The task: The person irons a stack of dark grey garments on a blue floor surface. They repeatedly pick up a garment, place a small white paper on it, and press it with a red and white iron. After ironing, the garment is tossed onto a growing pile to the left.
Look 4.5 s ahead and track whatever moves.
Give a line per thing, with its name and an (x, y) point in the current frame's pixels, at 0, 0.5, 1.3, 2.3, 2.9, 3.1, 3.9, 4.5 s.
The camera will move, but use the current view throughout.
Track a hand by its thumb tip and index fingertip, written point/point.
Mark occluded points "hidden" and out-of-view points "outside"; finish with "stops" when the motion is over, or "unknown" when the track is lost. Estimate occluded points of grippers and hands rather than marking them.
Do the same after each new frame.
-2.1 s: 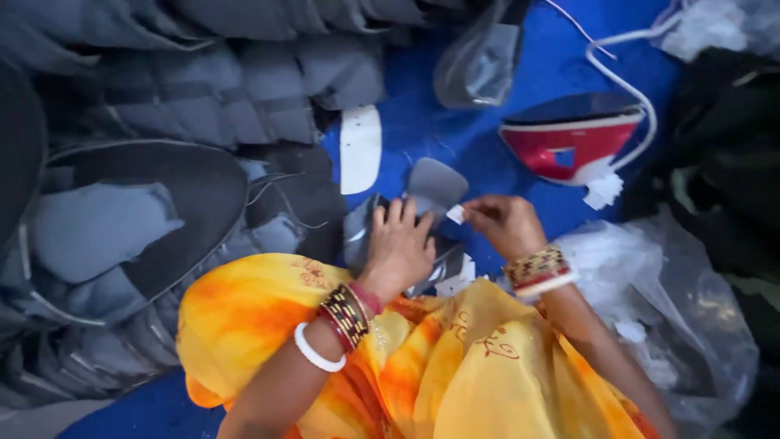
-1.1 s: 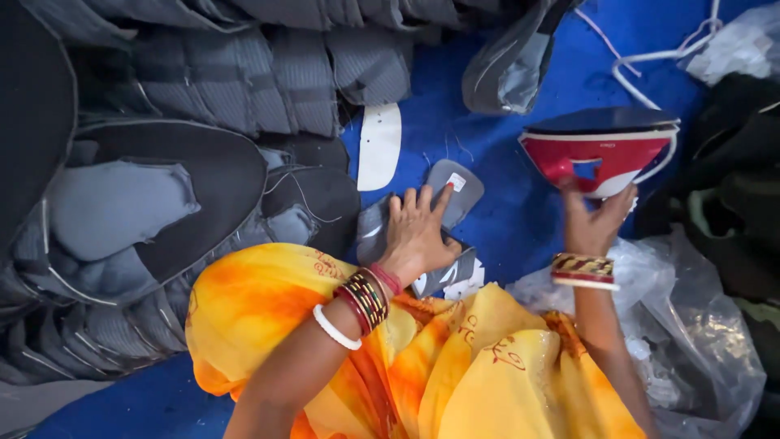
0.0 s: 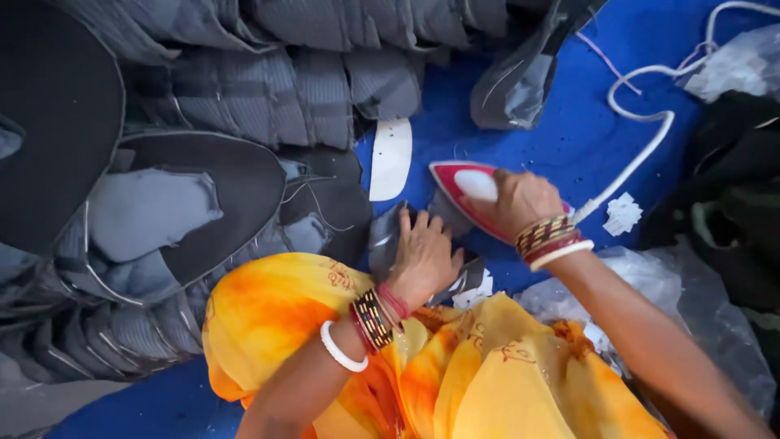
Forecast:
red and white iron: (494, 199) (478, 195) (538, 175) (621, 187) stops
grey fabric shoe upper: (520, 78) (520, 78) (520, 78) (558, 62) (416, 249) (400, 245) (431, 229) (416, 233)
left hand: (461, 253)/(445, 232) (459, 255)/(442, 236) (434, 254)/(444, 227) (520, 61)/(514, 46) (466, 251)/(458, 224) (480, 230)/(463, 187) (447, 241)/(458, 223) (444, 249)/(453, 216)
right hand: (464, 195)/(494, 180) (451, 197)/(480, 183) (575, 166)/(567, 153) (693, 265)/(681, 255) (394, 285)/(386, 256) (391, 259)/(387, 243) (551, 255)/(544, 244) (634, 242)/(642, 241)

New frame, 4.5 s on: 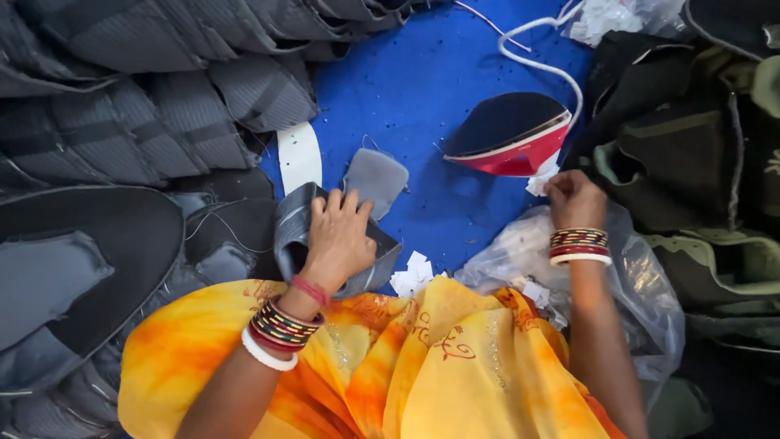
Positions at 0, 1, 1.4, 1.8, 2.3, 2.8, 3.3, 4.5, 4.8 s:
red and white iron: (512, 137) (512, 137) (512, 137) (512, 137) (468, 148) (401, 167) (388, 179) (474, 75) (516, 104)
grey fabric shoe upper: (339, 232) (336, 237) (327, 239) (331, 235) (334, 238) (325, 242) (325, 236) (299, 242) hidden
small white paper label: hidden (444, 224) (373, 175) (371, 178) (371, 178) (371, 178) hidden hidden hidden
left hand: (368, 241)/(368, 206) (369, 242)/(368, 207) (368, 242)/(367, 185) (373, 236)/(365, 180) (373, 235)/(366, 182) (373, 235)/(364, 181) (378, 239)/(361, 221) (292, 202)/(269, 141) outside
right hand: (548, 186)/(554, 183) (464, 221)/(462, 214) (384, 170)/(387, 168) (447, 206)/(462, 199) (471, 163)/(482, 151) (363, 163)/(402, 145) (354, 174)/(389, 159) (512, 55)/(490, 68) (561, 108)/(544, 83)

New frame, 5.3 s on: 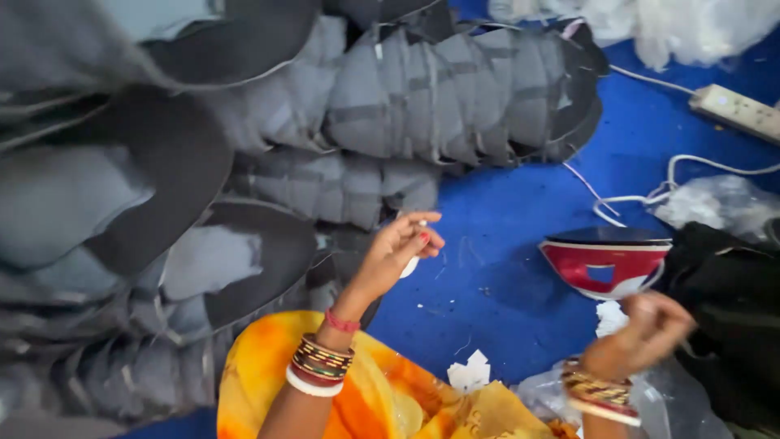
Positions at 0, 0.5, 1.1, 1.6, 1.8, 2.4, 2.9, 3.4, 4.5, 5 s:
grey fabric shoe upper: (551, 91) (558, 88) (494, 152) (426, 238) (426, 239) (461, 286) (460, 288) (443, 284) (429, 281) (428, 281)
small white paper label: hidden hidden hidden hidden hidden hidden hidden (529, 323) (468, 262) (464, 257)
left hand: (425, 237)/(437, 218) (430, 247)/(441, 233) (387, 232)/(408, 215) (384, 224)/(383, 241) (405, 241)/(412, 228) (457, 316)/(473, 303) (460, 315)/(472, 307) (466, 310)/(461, 285) (465, 309)/(460, 268) (467, 307)/(461, 261)
right hand: (641, 291)/(643, 291) (562, 80)/(564, 81) (515, 259)/(496, 247) (407, 266)/(438, 223) (395, 282)/(420, 243) (541, 324)/(529, 307) (616, 437)/(615, 422) (541, 325)/(533, 317) (475, 260)/(468, 246) (469, 253)/(470, 248)

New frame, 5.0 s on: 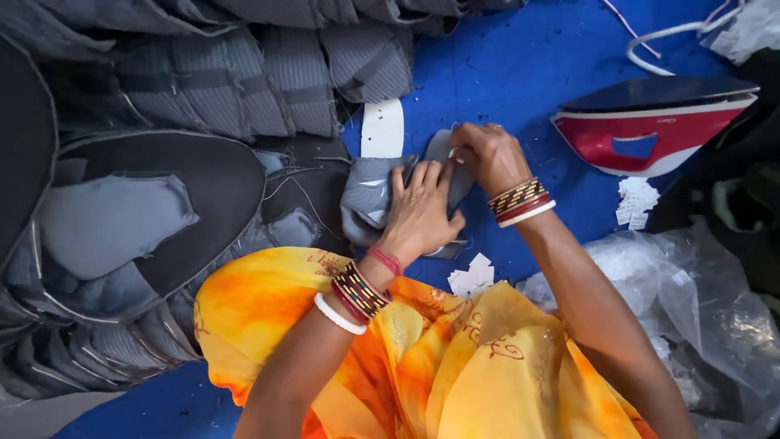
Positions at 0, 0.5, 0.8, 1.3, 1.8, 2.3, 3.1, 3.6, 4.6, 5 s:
red and white iron: (652, 124) (647, 128) (548, 137) (485, 145) (476, 162) (477, 179) (632, 96) (660, 113) stops
grey fabric shoe upper: hidden hidden hidden hidden hidden hidden outside outside (395, 158) (433, 179)
left hand: (460, 214)/(449, 160) (459, 213)/(446, 158) (455, 214)/(443, 161) (455, 213)/(441, 161) (453, 234)/(418, 167) (443, 242)/(416, 160) (6, 239)/outside (379, 141)/(399, 110) (346, 132)/(367, 125) (412, 182)/(418, 145)
right hand: (458, 149)/(460, 142) (625, 168)/(666, 154) (547, 129)/(565, 114) (452, 137)/(493, 121) (443, 152)/(478, 143) (446, 171)/(475, 152) (699, 104)/(664, 88) (629, 41)/(652, 18) (474, 245)/(459, 231) (400, 233)/(427, 182)

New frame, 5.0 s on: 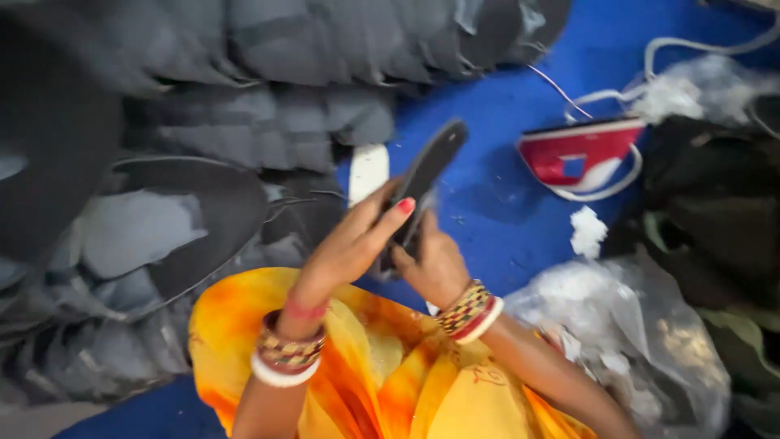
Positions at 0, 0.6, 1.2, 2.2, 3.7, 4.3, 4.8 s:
red and white iron: (580, 155) (580, 155) (580, 155) (580, 155) (453, 165) (439, 189) (459, 190)
grey fabric shoe upper: (417, 195) (438, 230) (430, 225) (396, 237) (394, 237) (394, 251) (386, 259)
small white paper label: hidden hidden (601, 241) (428, 194) stops
left hand: (399, 206)/(403, 179) (438, 241)/(440, 219) (437, 244)/(438, 216) (443, 253)/(424, 197) (441, 247)/(422, 224) (433, 253)/(413, 224) (431, 264)/(416, 228)
right hand: (387, 257)/(411, 213) (572, 234)/(567, 217) (597, 248)/(608, 243) (433, 186)/(433, 179) (426, 164)/(456, 155) (412, 177)/(443, 172) (442, 168)/(469, 162)

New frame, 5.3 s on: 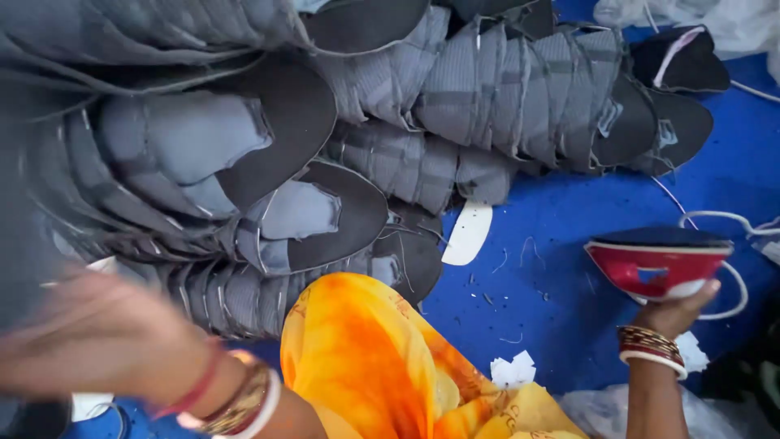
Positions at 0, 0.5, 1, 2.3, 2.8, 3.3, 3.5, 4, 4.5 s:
grey fabric shoe upper: (615, 112) (615, 112) (680, 64) (493, 313) (495, 312) (489, 312) (485, 311) (484, 313) (479, 318)
small white paper label: hidden hidden hidden hidden hidden outside outside (535, 286) (535, 287)
left hand: (55, 325)/(30, 266) (493, 229)/(507, 216) (486, 238)/(497, 231) (519, 333)/(527, 313) (526, 335)/(540, 312) (520, 334)/(534, 308) (520, 334)/(526, 299) (519, 333)/(524, 291) (516, 332)/(529, 284)
right hand: (716, 289)/(698, 259) (740, 207)/(738, 204) (663, 58)/(674, 62) (552, 306)/(555, 272) outside outside outside (547, 293)/(546, 290) (555, 295)/(564, 291)

